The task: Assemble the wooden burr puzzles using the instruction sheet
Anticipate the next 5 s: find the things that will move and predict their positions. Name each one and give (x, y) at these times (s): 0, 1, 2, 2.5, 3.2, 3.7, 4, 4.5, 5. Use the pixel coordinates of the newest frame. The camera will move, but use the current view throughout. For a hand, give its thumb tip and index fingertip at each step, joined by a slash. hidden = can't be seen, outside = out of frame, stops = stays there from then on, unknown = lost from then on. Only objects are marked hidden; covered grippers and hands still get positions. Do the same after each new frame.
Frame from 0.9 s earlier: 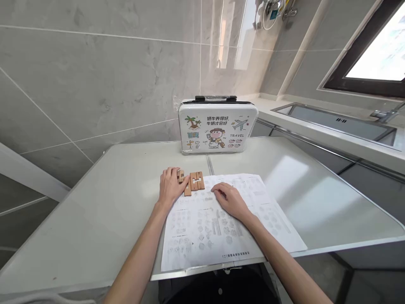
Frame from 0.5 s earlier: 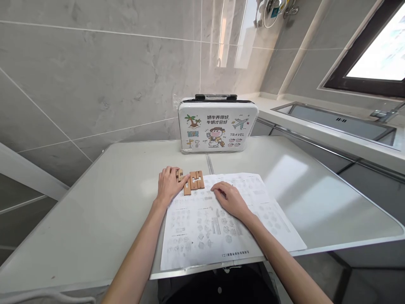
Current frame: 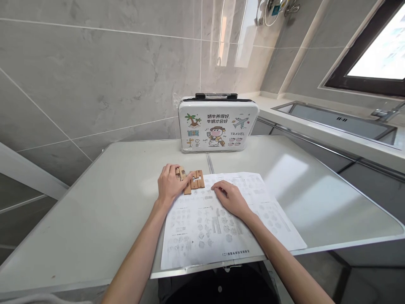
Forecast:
small wooden burr puzzle (bunch of notched sticks): (180, 174) (216, 198) (221, 185) (218, 181) (221, 182) (220, 184) (220, 186) (225, 184) (215, 183)
left hand: (192, 173)/(181, 169) (232, 214)/(221, 182) (222, 192)/(214, 171) (197, 171)/(212, 173) (211, 184)/(214, 173) (213, 183)/(214, 185) (225, 192)/(222, 192) (225, 191)/(221, 194) (214, 179)/(214, 186)
right hand: (217, 188)/(212, 191) (214, 196)/(210, 199) (225, 178)/(219, 180) (228, 175)/(224, 178) (228, 175)/(223, 179) (229, 174)/(225, 179) (231, 175)/(223, 179) (236, 173)/(228, 175) (228, 176)/(234, 183)

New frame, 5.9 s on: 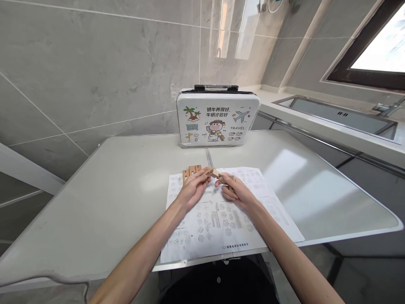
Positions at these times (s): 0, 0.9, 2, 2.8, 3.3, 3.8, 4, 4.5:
left hand: (208, 176)/(210, 169) (221, 182)/(222, 174) (222, 183)/(214, 169) (214, 175)/(213, 172) (210, 172)/(209, 172) stops
right hand: (223, 174)/(217, 179) (224, 173)/(218, 170) (220, 177)/(220, 174) (221, 176)/(220, 175) (232, 167)/(227, 178) (225, 172)/(222, 177) (223, 173)/(222, 177) (221, 177)/(219, 181)

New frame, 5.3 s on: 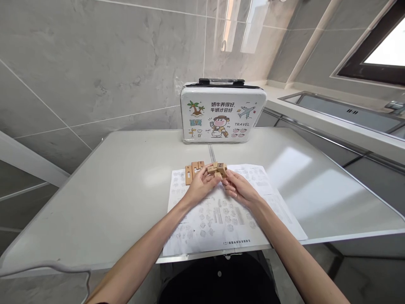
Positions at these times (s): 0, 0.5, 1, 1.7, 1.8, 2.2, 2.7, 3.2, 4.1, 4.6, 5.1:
small wooden burr puzzle (bunch of notched sticks): (217, 171) (217, 174) (219, 175) (225, 170) (231, 165) (248, 164) (254, 166) stops
flat wooden plank with closed slot: (189, 175) (189, 175) (189, 175) (189, 175) (189, 175) (189, 175) (189, 175) (189, 175) (195, 172) (199, 172) (206, 194)
flat wooden plank with side notch: (194, 169) (194, 169) (194, 169) (194, 169) (194, 169) (194, 169) (194, 169) (194, 169) (200, 169) (204, 170) (213, 191)
flat wooden plank with side notch: (201, 165) (201, 165) (201, 165) (201, 165) (201, 165) (201, 165) (201, 165) (201, 165) (204, 168) (208, 169) (217, 190)
left hand: (221, 176)/(218, 164) (227, 185)/(218, 167) (227, 186)/(217, 168) (226, 183)/(218, 163) (224, 181)/(217, 165) (224, 185)/(222, 174) (217, 183)/(217, 176) (214, 180)/(214, 174) (206, 178)/(200, 159) (209, 178)/(206, 162) (220, 204)/(219, 176)
right hand: (227, 171)/(223, 176) (223, 172)/(215, 178) (228, 170)/(215, 179) (232, 165)/(230, 177) (236, 163)/(233, 173) (246, 162)/(248, 168) (254, 163)/(255, 167) (254, 166)/(258, 168) (236, 200)/(234, 207) stops

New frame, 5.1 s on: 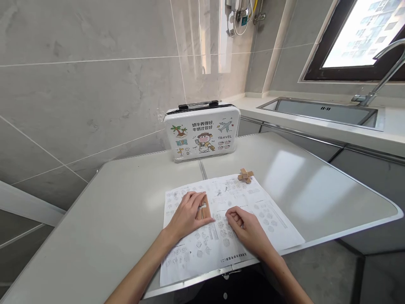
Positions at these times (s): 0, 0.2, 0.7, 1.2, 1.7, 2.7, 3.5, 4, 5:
flat wooden plank with closed slot: (198, 213) (203, 227) (191, 231) (189, 225) (187, 222) (195, 229) (201, 234) (201, 238) (203, 240)
flat wooden plank with side notch: (202, 209) (206, 224) (198, 229) (198, 226) stops
flat wooden plank with side notch: (206, 208) (211, 222) (210, 227) (211, 227) (207, 237) (195, 241) (197, 234) (199, 234) (201, 235)
left hand: (214, 221)/(210, 193) (221, 243)/(217, 205) (201, 246)/(197, 222) (192, 237)/(188, 226) (182, 230)/(184, 228) (186, 239)/(190, 234) (192, 243)/(197, 243) (193, 247)/(201, 239) (193, 248)/(200, 242)
right hand: (227, 214)/(228, 221) (226, 216)/(227, 223) (214, 240)/(209, 226) (212, 240)/(210, 227) (209, 255)/(204, 239) (206, 260)/(196, 250) (206, 249)/(203, 250) (207, 251)/(207, 258) (208, 251)/(215, 252)

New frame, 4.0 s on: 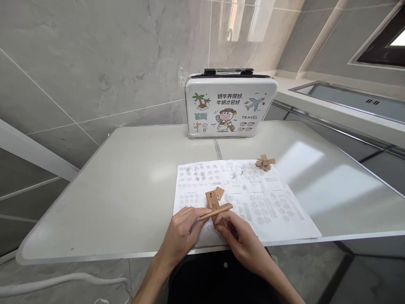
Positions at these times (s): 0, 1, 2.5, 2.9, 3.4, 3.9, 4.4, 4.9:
flat wooden plank with closed slot: (215, 212) (218, 214) (249, 198) (257, 196) (257, 195) (256, 196) (262, 194) (263, 193)
flat wooden plank with side notch: (218, 196) (218, 196) (222, 189) (225, 195) (252, 208) (257, 209) (251, 201) (264, 201)
flat wooden plank with side notch: (215, 208) (216, 209) (249, 191) (258, 190) (258, 187) (254, 188) (258, 189) (260, 187)
left hand: (205, 218)/(213, 213) (205, 220)/(215, 216) (217, 196)/(219, 203) (222, 199)/(224, 202) (244, 209)/(248, 218) (250, 210)/(256, 219) (244, 205)/(244, 208) (253, 204)/(252, 204)
right hand: (219, 225)/(219, 230) (220, 224)/(226, 226) (248, 202)/(242, 210) (257, 201)/(249, 207) (258, 199)/(252, 208) (259, 199)/(253, 212) (264, 197)/(259, 209) (266, 197)/(264, 211)

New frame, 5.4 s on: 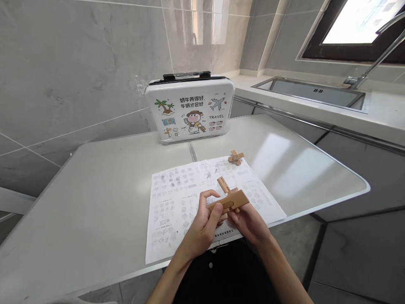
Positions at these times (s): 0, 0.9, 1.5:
flat wooden plank with closed slot: (229, 196) (220, 207) (223, 199)
flat wooden plank with side notch: (228, 203) (227, 204) (224, 195)
flat wooden plank with side notch: (227, 190) (222, 198) (221, 192)
left hand: (222, 203)/(221, 200) (216, 199)/(216, 205) (207, 196)/(210, 198)
right hand: (233, 199)/(235, 211) (227, 212)/(236, 226) (225, 204)/(227, 217)

